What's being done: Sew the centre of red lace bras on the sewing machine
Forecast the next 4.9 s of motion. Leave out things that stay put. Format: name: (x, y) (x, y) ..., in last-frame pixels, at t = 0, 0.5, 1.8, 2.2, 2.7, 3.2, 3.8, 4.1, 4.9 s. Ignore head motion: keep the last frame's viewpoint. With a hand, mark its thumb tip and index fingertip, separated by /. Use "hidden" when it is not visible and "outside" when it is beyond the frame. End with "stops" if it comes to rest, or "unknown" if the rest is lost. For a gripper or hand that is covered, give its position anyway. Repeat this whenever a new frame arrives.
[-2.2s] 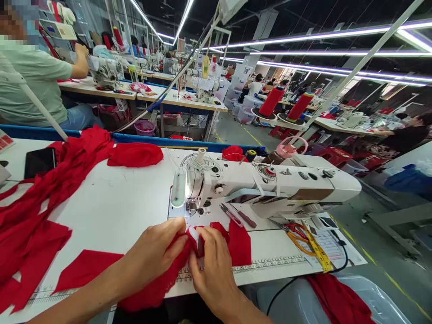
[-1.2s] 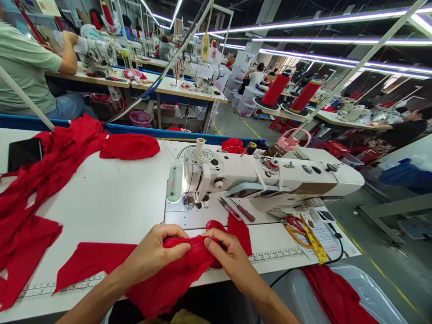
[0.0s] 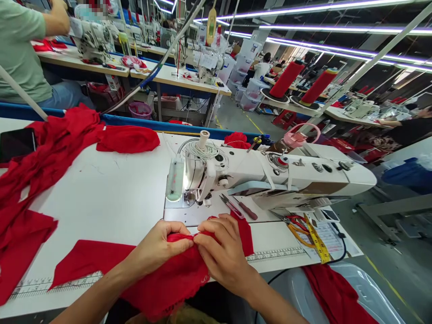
red lace bra piece: (169, 272) (170, 272) (176, 249) (176, 245) (170, 264) (173, 267) (174, 266) (173, 266) (170, 269)
left hand: (192, 240)/(192, 246) (193, 241)/(192, 245) (172, 244)/(180, 254) (174, 248)/(184, 252) (187, 236)/(188, 243) stops
right hand: (204, 237)/(195, 242) (204, 239)/(195, 243) (204, 244)/(200, 246) (201, 248)/(197, 248) (196, 235)/(197, 242) (199, 240)/(196, 231) (201, 236)/(194, 236) (205, 234)/(196, 241) (202, 243)/(194, 247)

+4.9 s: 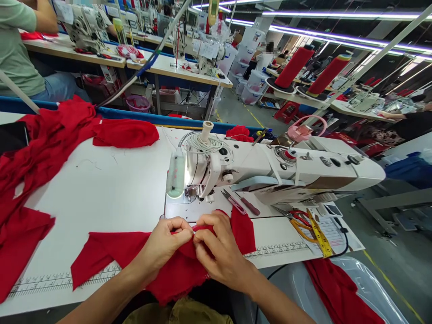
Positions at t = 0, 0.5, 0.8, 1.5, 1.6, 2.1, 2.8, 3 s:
red lace bra piece: (172, 267) (173, 271) (169, 270) (173, 271) (174, 272) (179, 271) (182, 267) (182, 267)
left hand: (192, 232)/(189, 240) (194, 244)/(196, 241) (195, 234)/(191, 244) (198, 232)/(197, 232) (195, 235)/(196, 229) (191, 235)/(195, 239) (190, 233)/(194, 232) (188, 234)/(194, 231)
right hand: (204, 240)/(197, 244) (204, 241)/(203, 240) (203, 238)/(199, 244) (205, 238)/(202, 241) (204, 237)/(202, 233) (206, 236)/(203, 228) (206, 237)/(204, 231) (204, 241)/(203, 233)

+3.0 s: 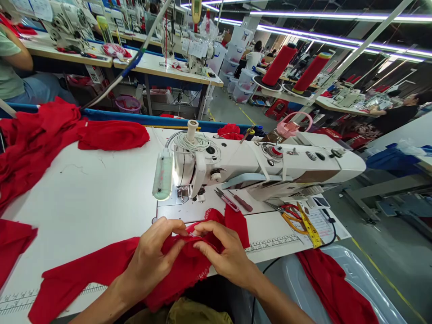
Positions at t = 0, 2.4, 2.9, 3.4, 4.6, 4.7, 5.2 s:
red lace bra piece: (174, 270) (124, 221) (128, 213) (127, 212) (126, 215) stops
left hand: (180, 236)/(185, 233) (167, 217)/(175, 216) unknown
right hand: (197, 241)/(194, 234) (177, 229)/(176, 221) (181, 215)/(179, 206) (181, 214)/(178, 204) (188, 209)/(180, 204) stops

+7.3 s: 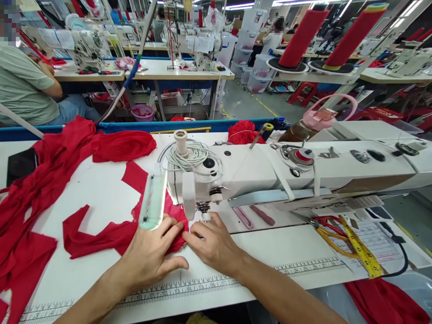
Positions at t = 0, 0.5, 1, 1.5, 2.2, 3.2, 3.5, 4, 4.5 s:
left hand: (186, 245)/(184, 224) (175, 231)/(184, 227) (175, 233)/(185, 229) (173, 234)/(185, 229) (176, 227)/(180, 228) (182, 220)/(177, 228) stops
right hand: (189, 235)/(185, 235) (197, 224)/(190, 226) (196, 228)/(183, 224) (201, 224)/(197, 232) (198, 225)/(188, 224) (197, 224)/(193, 228) (201, 222)/(195, 226) (200, 222)/(191, 221) (194, 223)/(192, 228)

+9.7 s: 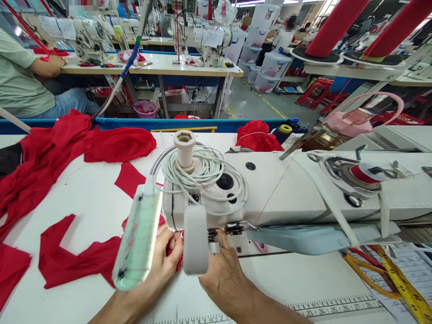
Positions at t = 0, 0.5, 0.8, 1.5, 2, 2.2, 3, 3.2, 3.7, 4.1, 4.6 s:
red lace bra piece: (108, 254) (117, 248) (119, 243) (117, 248) (116, 248) (116, 248) (116, 249) (116, 249) (116, 255) (117, 251) (117, 251)
maroon-handled awl: hidden (282, 246) (282, 246) (282, 246) (282, 246) (282, 246) (262, 241) (257, 239) hidden hidden hidden
left hand: (178, 234)/(172, 253) (163, 252)/(181, 240) (169, 246)/(177, 237) (168, 250)/(183, 234) (160, 248)/(181, 234) (163, 247)/(181, 234) unknown
right hand: (194, 250)/(185, 250) (200, 248)/(186, 247) (201, 247)/(186, 245) (203, 251)/(188, 254) (200, 255)/(187, 256) (201, 255)/(188, 257) (273, 230)/(269, 236) (263, 247)/(247, 230) (221, 249)/(211, 251) (216, 246)/(208, 248) (217, 250)/(207, 252)

